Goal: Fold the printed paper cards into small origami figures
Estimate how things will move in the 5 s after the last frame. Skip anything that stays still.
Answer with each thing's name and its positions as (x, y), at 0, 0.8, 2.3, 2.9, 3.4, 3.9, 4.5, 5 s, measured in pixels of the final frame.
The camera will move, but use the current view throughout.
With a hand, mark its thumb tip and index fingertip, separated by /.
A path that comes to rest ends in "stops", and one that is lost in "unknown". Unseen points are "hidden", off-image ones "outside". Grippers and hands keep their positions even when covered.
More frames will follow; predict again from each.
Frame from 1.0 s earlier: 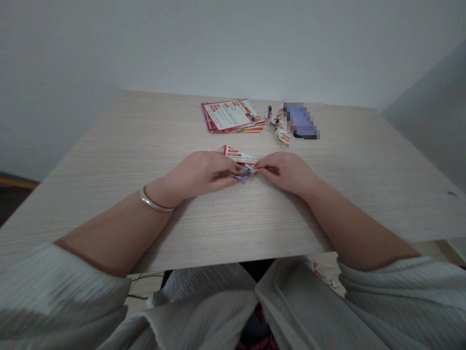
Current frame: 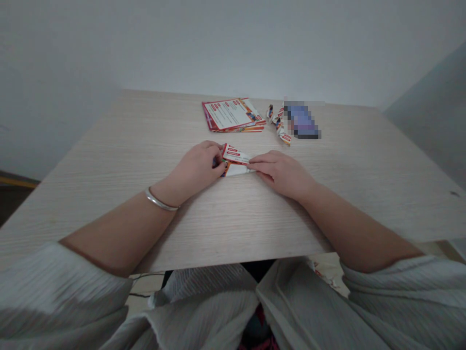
printed paper flyer sheet: (233, 161) (235, 159) (233, 158) (232, 157) (233, 156) (230, 155) (225, 154) (225, 154)
left hand: (224, 163)/(221, 166) (238, 173)/(242, 169) (242, 187)/(246, 167) (243, 189)/(245, 166) (244, 188)/(250, 169) (248, 191)/(254, 169) (247, 190)/(244, 168) (247, 190)/(254, 169)
right hand: (257, 171)/(244, 171) (258, 170)/(248, 170) (267, 167)/(272, 172) (266, 169)/(261, 172) (270, 168)/(265, 171) (267, 167)/(260, 170) (263, 167)/(257, 169) (263, 168)/(257, 171)

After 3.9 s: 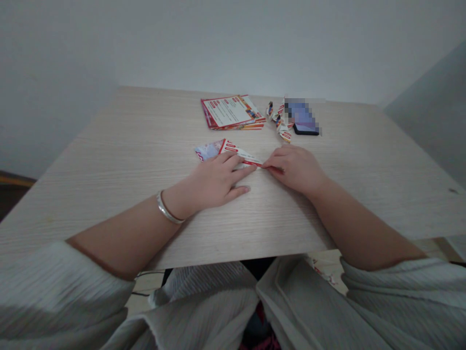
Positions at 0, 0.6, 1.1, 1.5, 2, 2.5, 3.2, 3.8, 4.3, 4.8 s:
printed paper flyer sheet: (232, 154) (226, 152) (226, 153) (226, 152) (235, 163) (231, 165) (230, 165) (232, 166) (225, 156) (224, 154)
left hand: (250, 190)/(255, 167) (249, 190)/(245, 167) (248, 189)/(256, 167) (249, 189)/(252, 169) (236, 168)/(232, 166) (227, 162)/(221, 166) (222, 161)/(217, 163) (224, 164)/(229, 161) (240, 178)/(249, 172) (238, 177)/(249, 173)
right hand: (268, 166)/(261, 169) (265, 166)/(258, 167) (264, 167)/(258, 170) (264, 168)/(261, 169) (263, 167)/(262, 170) (255, 169)/(258, 173) (256, 166)/(262, 173) (256, 167)/(262, 173) (255, 166)/(261, 171) (265, 168)/(264, 170)

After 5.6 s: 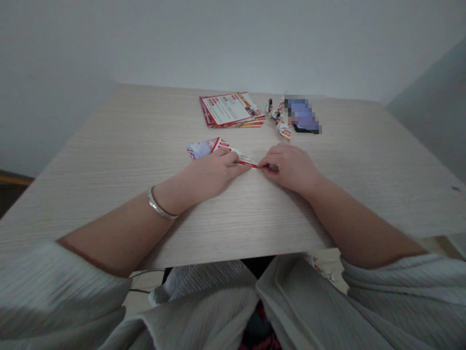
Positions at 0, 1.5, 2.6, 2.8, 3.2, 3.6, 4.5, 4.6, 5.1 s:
printed paper flyer sheet: (222, 152) (233, 145) (234, 148) (234, 148) (233, 148) (233, 148) (245, 161) (246, 161) (243, 157)
left hand: (236, 174)/(249, 167) (240, 180)/(248, 163) (231, 167)/(229, 163) (222, 163)/(215, 167) (221, 158)/(215, 152) (226, 165)/(231, 163) (243, 166)/(235, 170) (244, 166)/(235, 170) (235, 158)/(229, 164)
right hand: (263, 167)/(258, 170) (263, 171)/(252, 171) (259, 169)/(249, 170) (259, 169)/(250, 170) (261, 169)/(255, 173) (257, 169)/(254, 170) (252, 167)/(249, 170) (253, 167)/(250, 170) (263, 164)/(260, 165)

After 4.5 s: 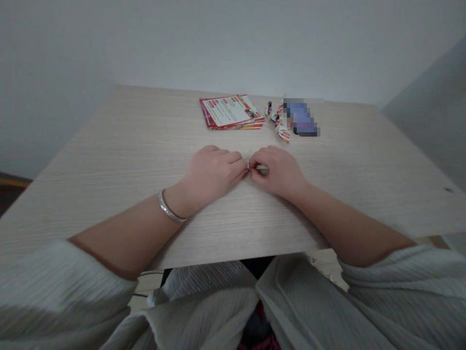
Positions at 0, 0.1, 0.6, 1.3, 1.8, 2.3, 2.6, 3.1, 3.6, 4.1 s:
printed paper flyer sheet: (246, 163) (247, 163) (244, 159) (241, 155) (247, 162) (240, 153) (239, 151) (238, 157) (241, 157) (249, 163)
left hand: (244, 169)/(236, 172) (245, 168)/(236, 172) (236, 160)/(230, 166) (231, 153)/(225, 160) (245, 165)/(237, 168) (230, 157)/(228, 159) (223, 154)/(222, 160) (215, 151)/(216, 149) (232, 172)/(234, 159) (242, 182)/(247, 173)
right hand: (253, 169)/(250, 172) (253, 169)/(251, 172) (263, 166)/(260, 167) (264, 160)/(261, 157) (250, 167)/(249, 170) (269, 163)/(266, 166) (277, 163)/(273, 166) (277, 163)/(274, 167) (274, 158)/(271, 158) (248, 184)/(248, 141)

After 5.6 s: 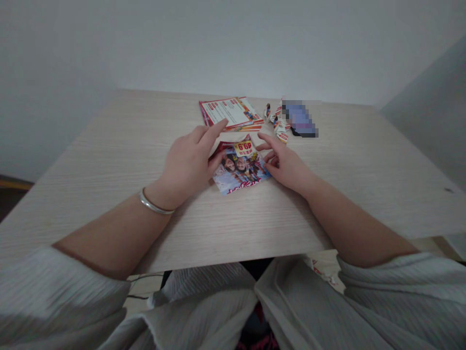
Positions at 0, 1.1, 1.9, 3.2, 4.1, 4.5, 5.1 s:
printed paper flyer sheet: (240, 165) (242, 167) (241, 158) (245, 153) (249, 154) (250, 155) (255, 156)
left hand: (221, 152)/(225, 122) (228, 189)/(235, 163) (233, 178)/(230, 167) (228, 164)/(229, 131) (229, 173)/(238, 166) (229, 172)/(235, 172) (237, 178)/(246, 170)
right hand: (264, 166)/(252, 134) (271, 177)/(255, 170) (262, 167)/(261, 171) (283, 153)/(268, 142) (265, 176)/(250, 167) (263, 168)/(263, 175) (268, 162)/(272, 167)

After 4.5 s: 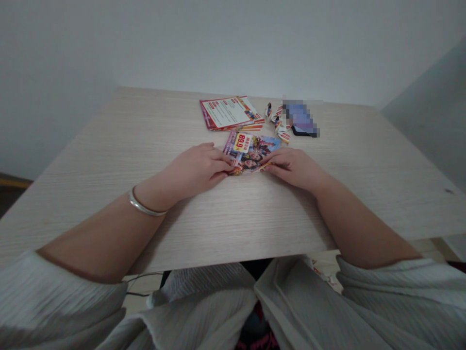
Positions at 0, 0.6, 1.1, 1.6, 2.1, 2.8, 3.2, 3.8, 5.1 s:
printed paper flyer sheet: (250, 155) (255, 156) stops
left hand: (228, 172)/(235, 172) (237, 178)/(246, 170) (241, 186)/(251, 173) (239, 187)/(248, 171) (238, 188)/(248, 172) (238, 192)/(248, 171) (239, 192)/(247, 171) (239, 193)/(246, 171) (238, 197)/(239, 169)
right hand: (263, 168)/(263, 176) (268, 162)/(272, 167) (267, 161)/(269, 165) (265, 158)/(269, 163) (270, 165)/(277, 171) (264, 165)/(268, 168) (265, 165)/(268, 169) (254, 166)/(260, 168) (252, 164)/(257, 168)

